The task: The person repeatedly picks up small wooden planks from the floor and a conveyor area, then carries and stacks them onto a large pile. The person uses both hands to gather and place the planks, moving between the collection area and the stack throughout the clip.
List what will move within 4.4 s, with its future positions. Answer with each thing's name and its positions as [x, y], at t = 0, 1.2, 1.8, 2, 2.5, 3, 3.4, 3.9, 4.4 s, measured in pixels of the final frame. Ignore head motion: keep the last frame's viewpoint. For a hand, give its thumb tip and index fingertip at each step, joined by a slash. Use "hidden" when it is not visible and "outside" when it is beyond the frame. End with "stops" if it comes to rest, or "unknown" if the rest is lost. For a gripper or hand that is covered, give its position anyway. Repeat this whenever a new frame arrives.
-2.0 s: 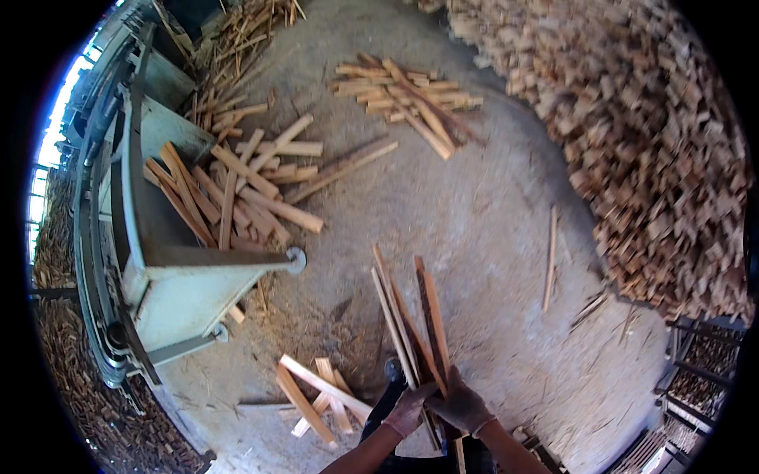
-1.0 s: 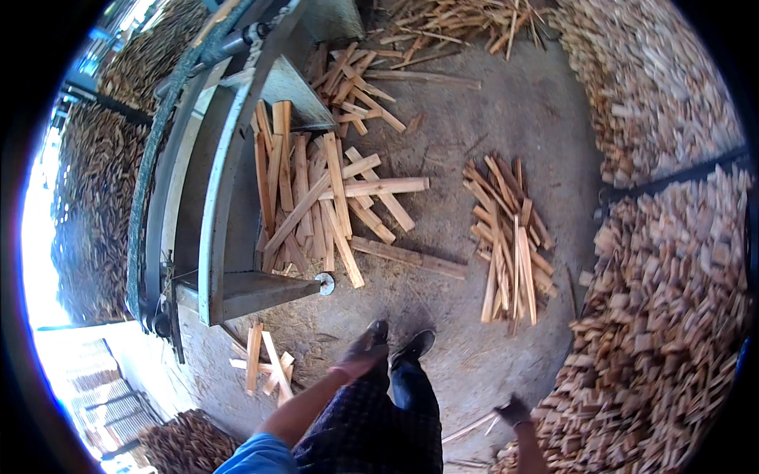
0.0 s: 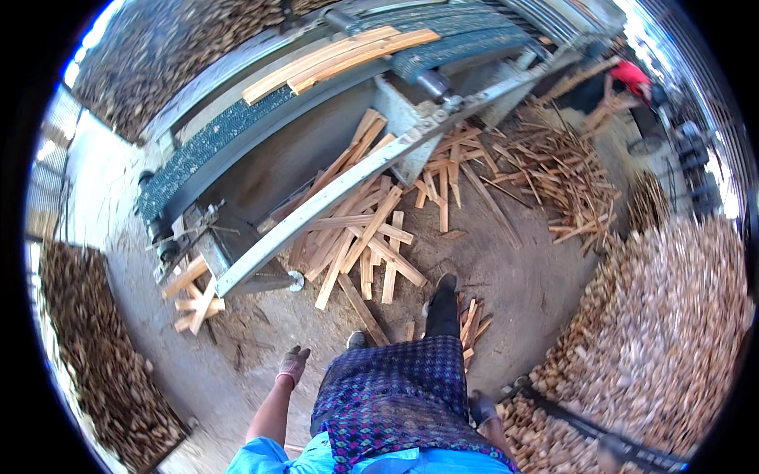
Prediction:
bundle of pale wooden planks: [374, 231] [374, 231] [374, 235] [396, 258] [401, 315] [385, 320] [385, 320] [386, 322] [374, 318]
left hand: [305, 352]/[295, 350] [446, 305]/[438, 313] [407, 253]/[395, 261] [415, 260]/[416, 264] [394, 313]/[394, 322] [398, 275]/[403, 275] [400, 270]/[401, 269] [404, 320]/[407, 319] [362, 265]/[360, 278]
right hand: [462, 396]/[468, 393] [432, 224]/[419, 205] [385, 229]/[384, 213] [409, 247]/[413, 231] [398, 273]/[391, 261] [392, 232]/[384, 204] [410, 271]/[410, 248] [423, 311]/[406, 298] [353, 222]/[338, 209]

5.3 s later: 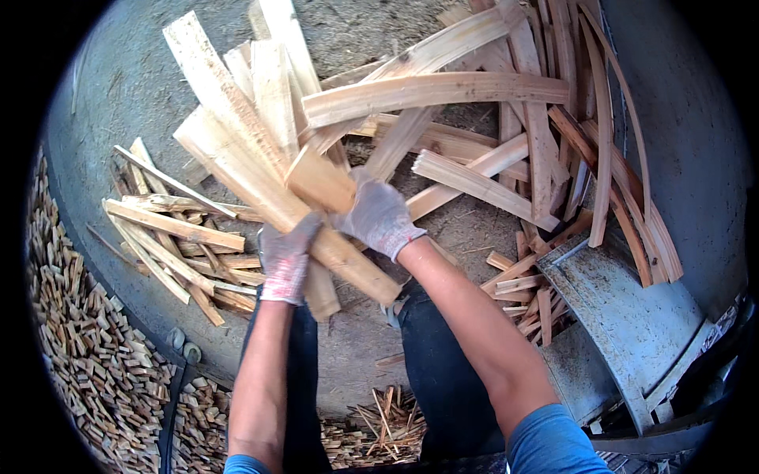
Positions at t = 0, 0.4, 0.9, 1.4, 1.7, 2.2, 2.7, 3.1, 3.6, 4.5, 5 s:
bundle of pale wooden planks: [267, 166] [277, 165] [268, 162] [283, 137] [283, 137] [283, 137] [283, 137] [283, 137] [283, 137] [286, 153] [282, 156]
left hand: [320, 212]/[305, 206] [296, 197]/[276, 190] [284, 186]/[272, 180] [241, 173]/[245, 165] [380, 177]/[350, 111] [413, 126]/[385, 102] [228, 155]/[249, 130] [259, 198]/[237, 189] [243, 190]/[239, 189] [246, 196]/[243, 189] [246, 178]/[264, 173]
right hand: [336, 207]/[364, 176] [278, 138]/[296, 69] [405, 143]/[411, 132] [335, 199]/[391, 175] [464, 190]/[512, 167] [501, 208]/[527, 188] [442, 231]/[468, 213] [348, 154]/[397, 136] [470, 73]/[491, 86] [320, 128]/[359, 126] [309, 119]/[325, 134]

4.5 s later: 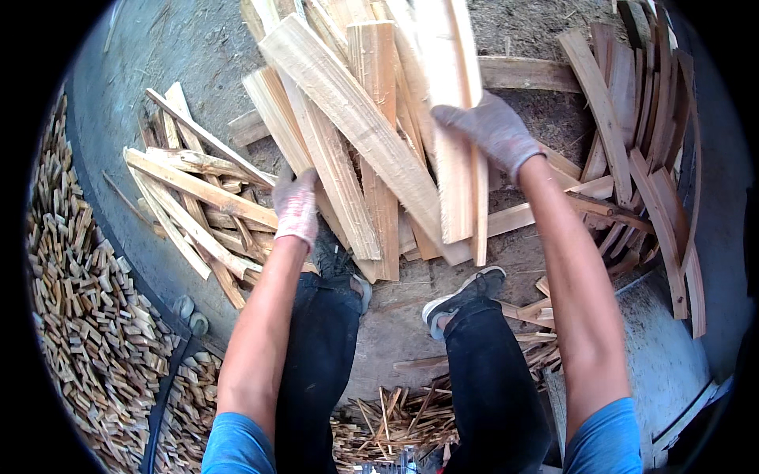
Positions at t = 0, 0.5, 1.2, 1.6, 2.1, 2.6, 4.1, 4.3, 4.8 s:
bundle of pale wooden planks: [374, 130] [367, 132] [383, 177] [389, 287] hidden hidden hidden hidden hidden
left hand: [311, 168]/[306, 159] [317, 148]/[333, 147] [329, 189]/[356, 186] [335, 367]/[357, 341] unknown
right hand: [430, 113]/[461, 123] [424, 99]/[420, 120] [433, 175]/[424, 176] [499, 318]/[475, 307] outside unknown

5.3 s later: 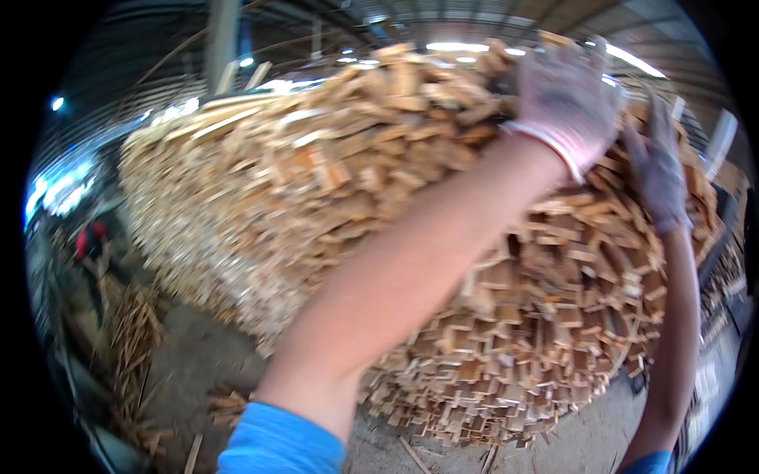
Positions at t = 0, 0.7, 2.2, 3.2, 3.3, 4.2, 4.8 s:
thin pale wooden slat: hidden hidden hidden hidden hidden [178, 116] [201, 80]
left hand: [609, 90]/[583, 57] outside [153, 400]/[152, 392] [157, 328]/[165, 324] [158, 324]/[165, 321] [167, 145]/[164, 123] [208, 69]/[220, 69]
right hand: [628, 126]/[650, 93] outside [216, 272]/[228, 254] [189, 332]/[202, 326] [178, 283]/[182, 265] [178, 111]/[178, 101] [191, 112]/[203, 98]

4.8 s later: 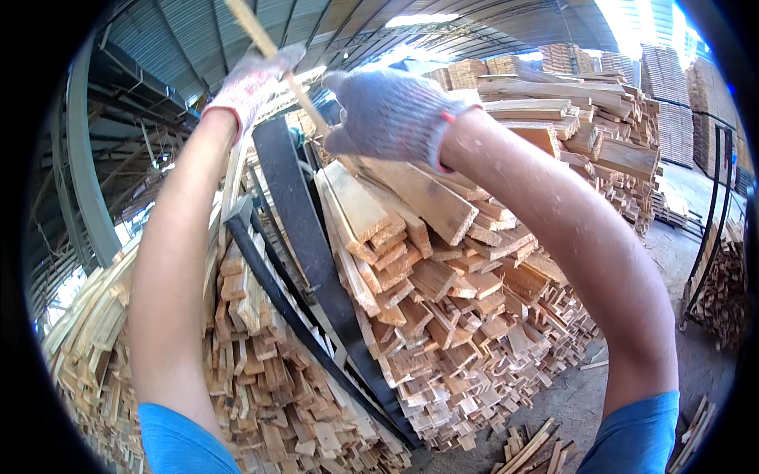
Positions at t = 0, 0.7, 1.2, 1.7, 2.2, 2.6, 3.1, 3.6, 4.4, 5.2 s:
thin pale wooden slat: [282, 71] [283, 100] [292, 104] [286, 109] [282, 115] stops
flat pale wooden plank: [421, 196] [421, 196] [421, 196] [421, 196] [421, 196] [387, 174] [367, 75] [317, 91] [290, 113] [289, 119]
left hand: [305, 44]/[286, 65] [294, 87]/[277, 91] [305, 97]/[293, 111] [297, 118]/[289, 128] [294, 128]/[293, 124] [286, 137]/[287, 126] [363, 74]/[357, 34] [294, 15]/[288, 21] [255, 73]/[255, 83] [264, 96]/[261, 110]
right hand: [328, 139]/[354, 100] [446, 238]/[436, 212] [444, 245]/[432, 221] [443, 246]/[432, 215] [444, 246]/[436, 216] [444, 242]/[435, 215] outside [310, 29]/outside [435, 217]/[427, 191] [432, 225]/[425, 194]

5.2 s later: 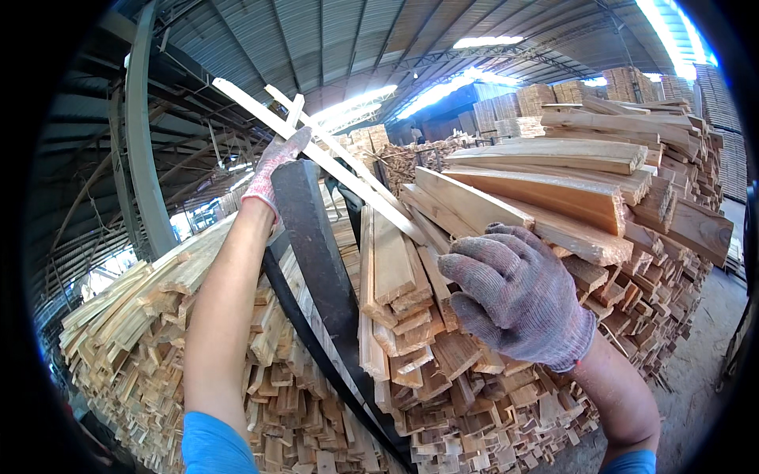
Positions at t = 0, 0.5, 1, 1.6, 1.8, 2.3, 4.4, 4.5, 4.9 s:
flat pale wooden plank: [320, 156] [345, 181] hidden hidden hidden hidden hidden hidden hidden
left hand: [305, 123]/[306, 136] [218, 130]/[237, 131] outside outside unknown
right hand: [459, 301]/[454, 267] [455, 294]/[449, 264] outside unknown

